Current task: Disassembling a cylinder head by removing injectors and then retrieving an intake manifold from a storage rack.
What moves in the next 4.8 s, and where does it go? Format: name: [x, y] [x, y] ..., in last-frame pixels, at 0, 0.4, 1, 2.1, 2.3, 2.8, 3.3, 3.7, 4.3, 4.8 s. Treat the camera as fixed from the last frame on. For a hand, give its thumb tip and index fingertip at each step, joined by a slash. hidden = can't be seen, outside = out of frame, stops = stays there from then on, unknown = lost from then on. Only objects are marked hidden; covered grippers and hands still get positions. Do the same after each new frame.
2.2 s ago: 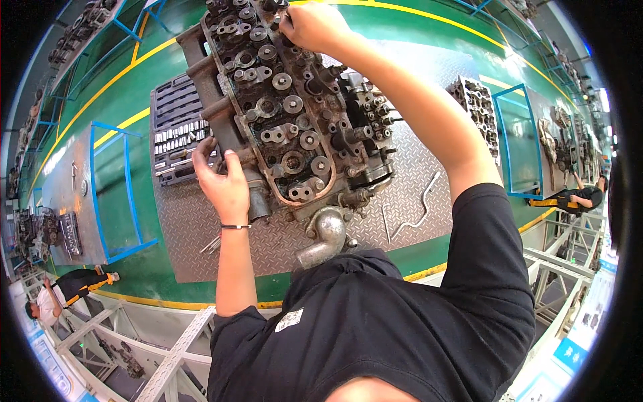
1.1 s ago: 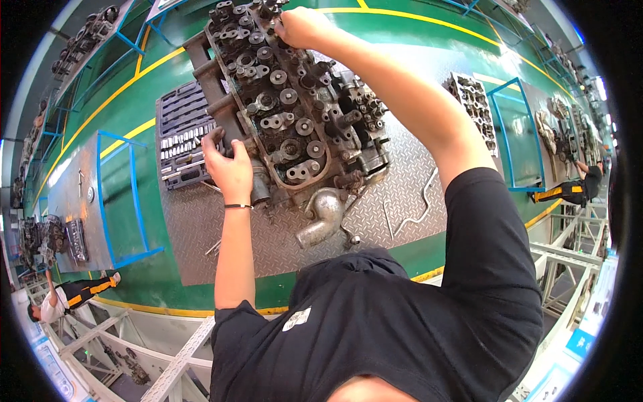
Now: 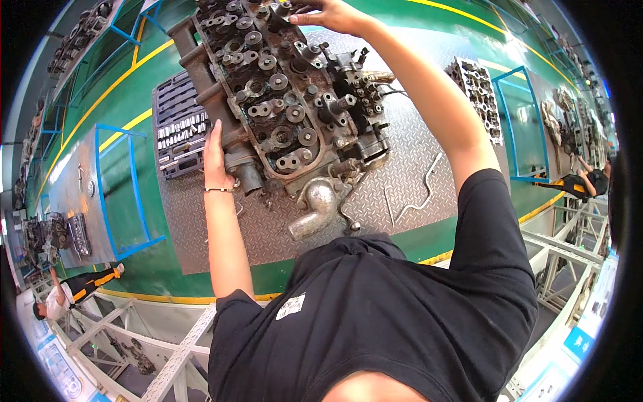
left hand: [217, 125]/[223, 121] [213, 124]/[228, 123] [212, 120]/[225, 120] [217, 113]/[231, 114] [218, 110]/[231, 111] [214, 107]/[228, 112] [286, 59]/[264, 44] [306, 59]/[284, 36] [298, 59]/[281, 38] [299, 60]/[276, 38]
right hand: [288, 22]/[284, 6] [283, 22]/[276, 8] [325, 45]/[322, 24] [334, 109]/[331, 82] [335, 104]/[336, 72] [408, 207]/[409, 201] [417, 227]/[414, 225] [411, 229]/[407, 227] [417, 225]/[413, 224] [417, 215]/[413, 214]

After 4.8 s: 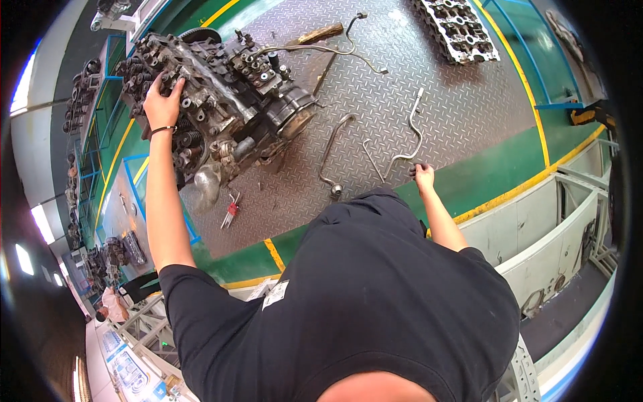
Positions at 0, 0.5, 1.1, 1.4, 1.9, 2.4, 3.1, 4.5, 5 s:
bent dark metal pipe: [329, 149] [329, 149] [329, 149] [330, 152] [337, 151] [341, 145] [337, 142] [271, 256] [247, 261]
left hand: [182, 80]/[163, 74] [183, 78]/[163, 74] [155, 116]/[147, 108] [186, 216]/[184, 211] [211, 198]/[209, 193] [217, 201]/[216, 194] [270, 199]/[272, 187] [246, 249]/[248, 242] [237, 250]/[237, 243]
right hand: [417, 165]/[414, 164] [392, 162]/[391, 164] [340, 149]/[347, 125] [341, 144]/[348, 127] [352, 114]/[362, 113] [372, 107]/[366, 109] [389, 123]/[387, 121] [318, 209]/[306, 200] [282, 224]/[269, 215]

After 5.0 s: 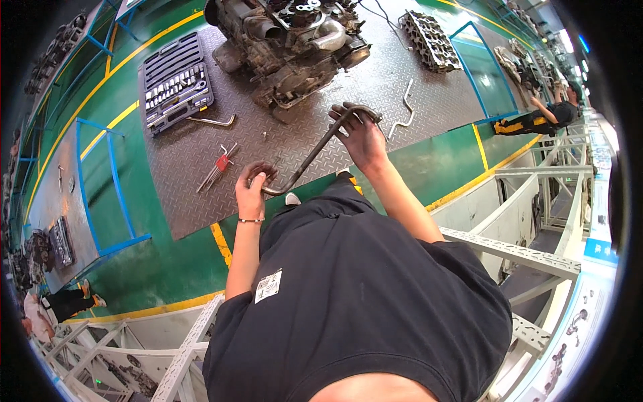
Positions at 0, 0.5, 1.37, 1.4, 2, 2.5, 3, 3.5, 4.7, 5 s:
bent dark metal pipe: [316, 150] [324, 145] [323, 112] [327, 109] [436, 81] [424, 54] [385, 58] [369, 43] [218, 75] [230, 109]
left hand: [262, 174]/[263, 163] [263, 171]/[267, 160] [273, 161]/[268, 141] [275, 158]/[271, 138] [282, 113]/[276, 100] [307, 97]/[305, 89] [391, 107]/[375, 85] [386, 52]/[380, 50] [219, 69]/[230, 68] [225, 97]/[231, 97]
right hand: [364, 111]/[346, 105] [369, 112]/[352, 105] [388, 89]/[368, 85] [394, 87]/[373, 82] [458, 76]/[446, 70] [428, 58]/[414, 58] [400, 56]/[382, 58] [421, 63]/[407, 50] [314, 122]/[309, 99] [291, 129]/[295, 115]

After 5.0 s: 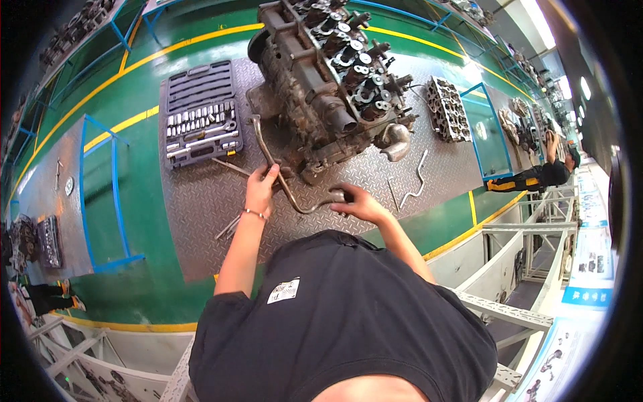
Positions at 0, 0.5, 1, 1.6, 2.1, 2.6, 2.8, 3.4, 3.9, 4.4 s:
bent dark metal pipe: [281, 181] [283, 224] [285, 208] [272, 198] [271, 197] [269, 191] [270, 194] [278, 196] [301, 206] [301, 206]
left hand: [276, 165]/[279, 165] [277, 209]/[276, 206] [282, 193]/[277, 192] [219, 259]/[218, 257] [264, 214]/[259, 213] [279, 204]/[271, 206] [280, 211]/[274, 209] [281, 216]/[281, 215] [279, 221]/[277, 220] [296, 231]/[294, 231]
right hand: [335, 210]/[336, 193] [312, 227]/[314, 217] [309, 221]/[315, 215] [301, 222]/[309, 213] [363, 229]/[364, 230] [369, 294]/[366, 294] [373, 291]/[369, 291] [368, 304]/[365, 304] [369, 299]/[366, 296] [338, 336]/[335, 333]

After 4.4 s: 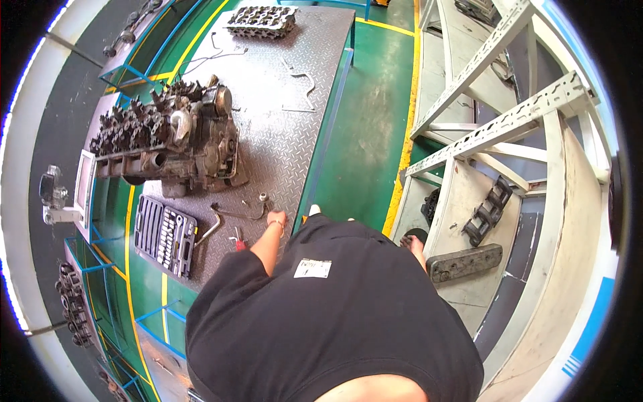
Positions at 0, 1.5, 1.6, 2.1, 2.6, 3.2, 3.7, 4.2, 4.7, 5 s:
left hand: [283, 214]/[284, 215] [150, 104]/[142, 103] [155, 100]/[148, 97] [157, 105]/[152, 105] [159, 109]/[156, 104] [159, 107]/[156, 104] [161, 105]/[155, 104] [160, 110]/[152, 107] stops
right hand: [411, 236]/[407, 236] [318, 99]/[318, 104] [317, 98]/[317, 103] [307, 97]/[307, 102] [302, 108]/[302, 113] stops

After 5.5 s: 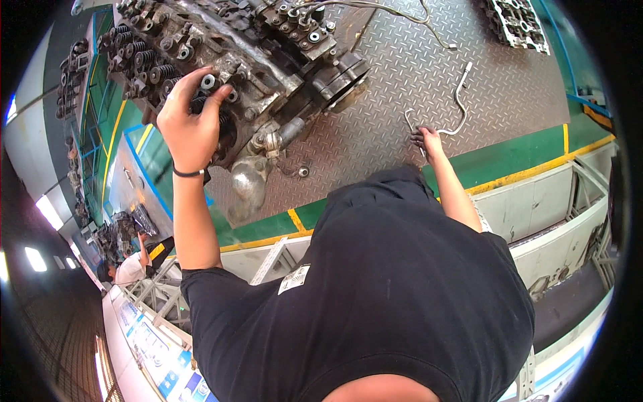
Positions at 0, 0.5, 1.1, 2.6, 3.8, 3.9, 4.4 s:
dark flanged fuel injector: [215, 84] [139, 96] [131, 157] [172, 232] [135, 216] [109, 185] [162, 51]
dark flanged fuel injector: [174, 45] [174, 45] [174, 45] [189, 30] [188, 8] [227, 12] [310, 44]
left hand: [223, 87]/[211, 70] [100, 113]/[91, 99] [117, 177]/[100, 172] [157, 246]/[149, 238] [113, 234]/[105, 226] [88, 209]/[77, 198] [153, 45]/[138, 41]
right hand: [421, 129]/[416, 127] [425, 127]/[421, 126] [374, 129]/[373, 123] [177, 47]/[185, 27] outside outside [314, 10]/[307, 0]

